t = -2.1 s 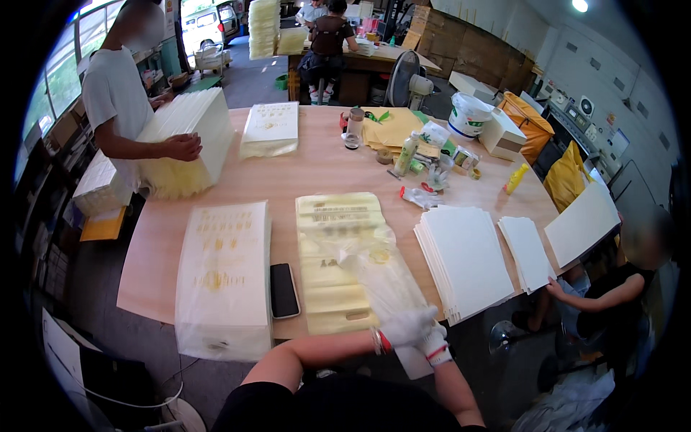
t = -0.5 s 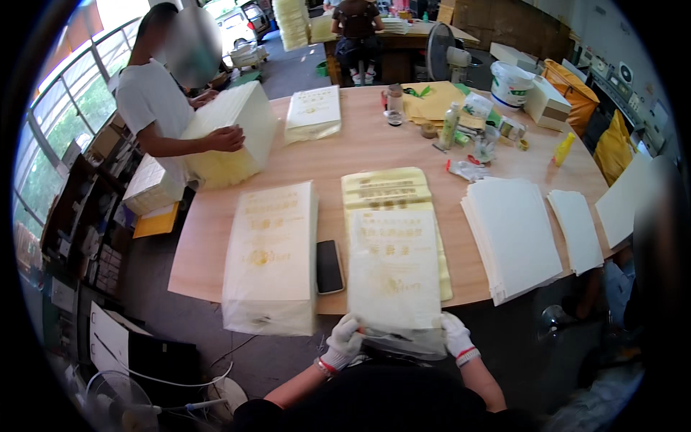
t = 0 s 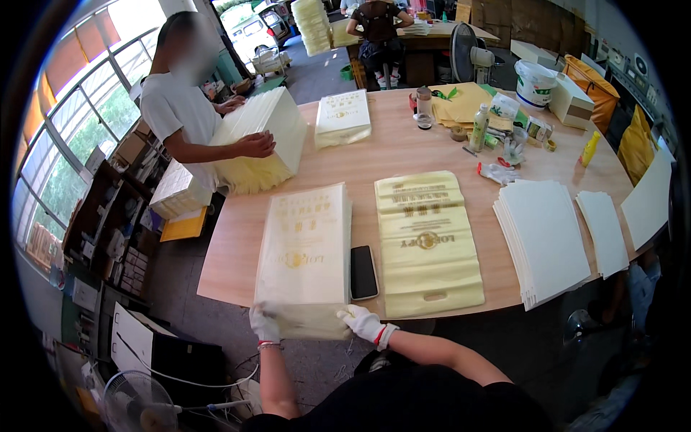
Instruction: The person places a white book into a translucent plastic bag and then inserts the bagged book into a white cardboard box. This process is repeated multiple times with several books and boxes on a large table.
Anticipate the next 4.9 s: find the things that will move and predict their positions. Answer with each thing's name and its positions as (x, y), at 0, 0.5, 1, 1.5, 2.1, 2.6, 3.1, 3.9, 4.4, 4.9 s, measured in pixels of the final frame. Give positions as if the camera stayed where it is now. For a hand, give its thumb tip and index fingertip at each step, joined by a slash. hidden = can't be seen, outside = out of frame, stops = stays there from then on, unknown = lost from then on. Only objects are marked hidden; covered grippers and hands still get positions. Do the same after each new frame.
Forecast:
white paper board: (545, 238) (548, 236) (519, 293) (506, 293) (452, 259) (464, 272) (450, 285) (432, 269) (335, 241) (306, 248)
translucent printed plastic bag: (428, 242) (428, 242) (428, 242) (428, 242) (421, 233) (439, 228) (442, 231) (432, 282) (333, 252) (305, 261)
left hand: (260, 309)/(259, 306) (367, 349)/(367, 348) (478, 317)/(483, 310) (448, 314)/(446, 301) (430, 264)/(432, 264) (472, 252)/(475, 238) (430, 268)/(432, 257) (381, 348)/(384, 347) (282, 316)/(286, 318) (301, 345)/(303, 344)
right hand: (340, 317)/(340, 315) (533, 303)/(550, 271) (506, 337)/(506, 330) (493, 319)/(497, 311) (463, 283)/(460, 272) (478, 318)/(489, 305) (487, 267)/(494, 247) (473, 355)/(476, 335) (376, 302)/(371, 298) (476, 303)/(484, 283)

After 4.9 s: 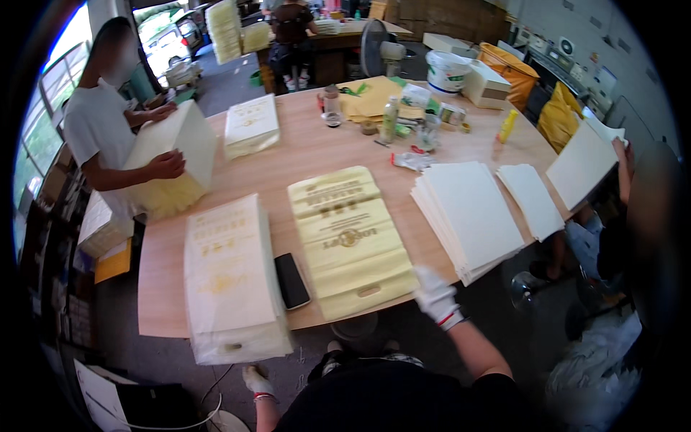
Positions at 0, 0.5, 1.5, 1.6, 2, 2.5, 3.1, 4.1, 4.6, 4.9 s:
white paper board: (475, 213) (478, 210) (428, 271) (410, 275) (405, 257) (403, 270) (371, 298) (259, 247) (224, 263) (224, 263)
translucent printed plastic bag: (349, 240) (349, 240) (348, 238) (347, 239) (345, 242) (371, 224) (361, 254) (261, 260) (226, 277) (226, 277)
left hand: (250, 365)/(251, 363) (408, 313)/(412, 311) (369, 282)/(364, 284) (372, 280)/(367, 281) (335, 233)/(336, 233) (424, 282)/(425, 263) (330, 301)/(325, 295) (223, 348)/(233, 351) (221, 376)/(224, 376) (332, 348)/(333, 345)
right hand: (412, 290)/(415, 270) (471, 262)/(477, 255) (430, 300)/(430, 289) (423, 298)/(410, 286) (411, 283)/(411, 273) (421, 286)/(431, 271) (421, 296)/(418, 266) (322, 305)/(315, 296) (367, 307)/(364, 284) (475, 254)/(484, 236)

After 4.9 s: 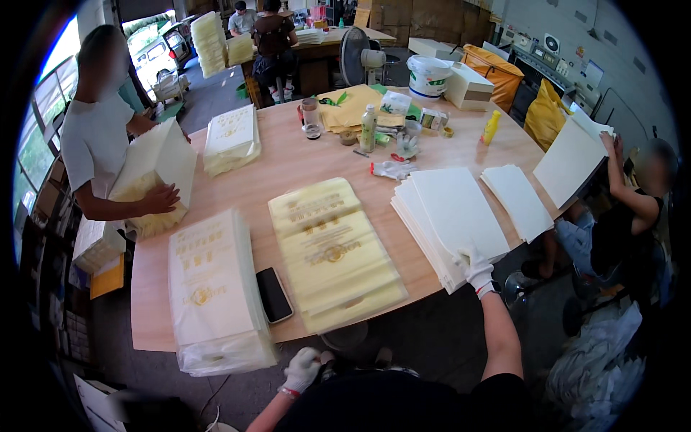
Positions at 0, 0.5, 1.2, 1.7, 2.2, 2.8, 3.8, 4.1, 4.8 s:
white paper board: (459, 216) (429, 288) (402, 284) (390, 286) (395, 261) (353, 288) (337, 277) (315, 285) hidden
translucent printed plastic bag: (334, 253) (334, 253) (327, 253) (322, 253) (331, 257) (341, 239) (341, 289) (323, 293) hidden
left hand: (317, 359)/(318, 357) (400, 320)/(398, 306) (361, 299)/(355, 301) (364, 291)/(361, 293) (334, 247)/(334, 243) (374, 293)/(380, 277) (312, 361)/(314, 359) (302, 348)/(300, 352) (300, 366)/(300, 363)
right hand: (458, 259)/(467, 240) (456, 302)/(455, 297) (418, 307)/(417, 295) (416, 309)/(411, 294) (411, 294)/(414, 282) (395, 262)/(403, 246) (409, 339)/(407, 321) (374, 317)/(367, 313) (368, 319)/(368, 308)

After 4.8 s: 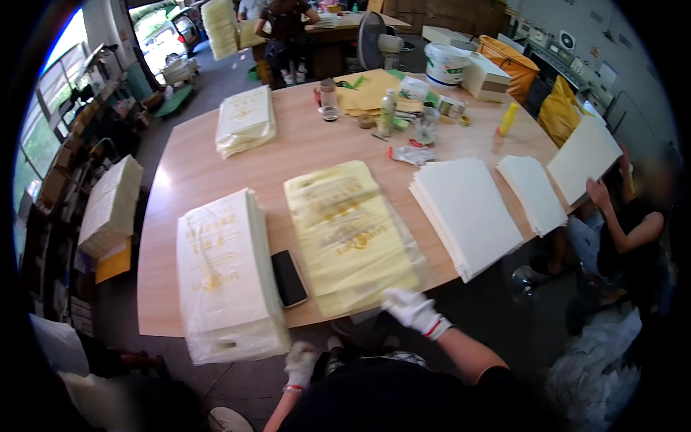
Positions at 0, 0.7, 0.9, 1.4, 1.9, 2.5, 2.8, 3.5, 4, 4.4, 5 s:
white paper board: (471, 213) (467, 248) (451, 278) (445, 275) (391, 248) (410, 266) (378, 275) (370, 289) (351, 262) (220, 259) (222, 260)
translucent printed plastic bag: (350, 237) (350, 237) (350, 237) (350, 234) (340, 232) (380, 231) (348, 231) (371, 292) (354, 273) (223, 272) (224, 274)
left hand: (311, 351)/(311, 347) (425, 281)/(435, 281) (415, 304)/(419, 290) (372, 287)/(364, 283) (336, 240)/(342, 243) (448, 280)/(454, 262) (382, 280)/(391, 266) (351, 367)/(350, 357) (327, 335)/(330, 336) (192, 335)/(191, 332) (333, 335)/(334, 333)
right hand: (387, 306)/(387, 294) (444, 305)/(445, 302) (474, 294)/(469, 292) (440, 300)/(442, 293) (401, 267)/(398, 259) (420, 283)/(422, 274) (411, 245)/(416, 238) (423, 339)/(424, 315) (393, 306)/(387, 300) (266, 330)/(269, 333) (473, 260)/(492, 231)

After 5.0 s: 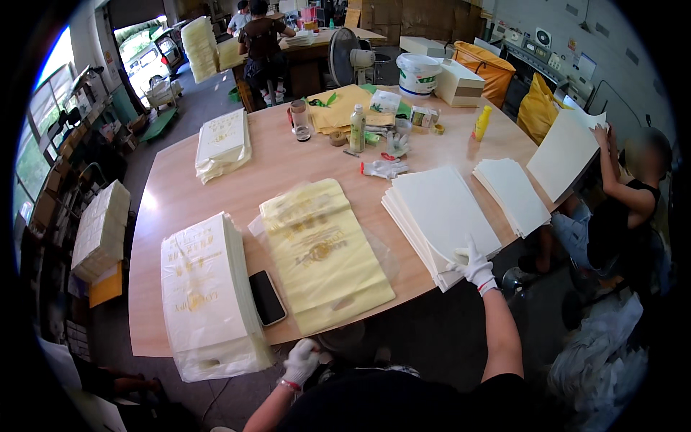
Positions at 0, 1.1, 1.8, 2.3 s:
white paper board: (446, 216) (426, 281) (365, 265) (361, 279)
translucent printed plastic bag: (323, 253) (322, 250) (316, 254) (339, 232)
left hand: (315, 351)/(316, 349) (368, 287)/(360, 283) (310, 257)/(311, 252) (389, 281)/(388, 263)
right hand: (449, 266)/(467, 235) (433, 303)/(435, 297) (397, 289)/(396, 278) (387, 282)/(392, 266)

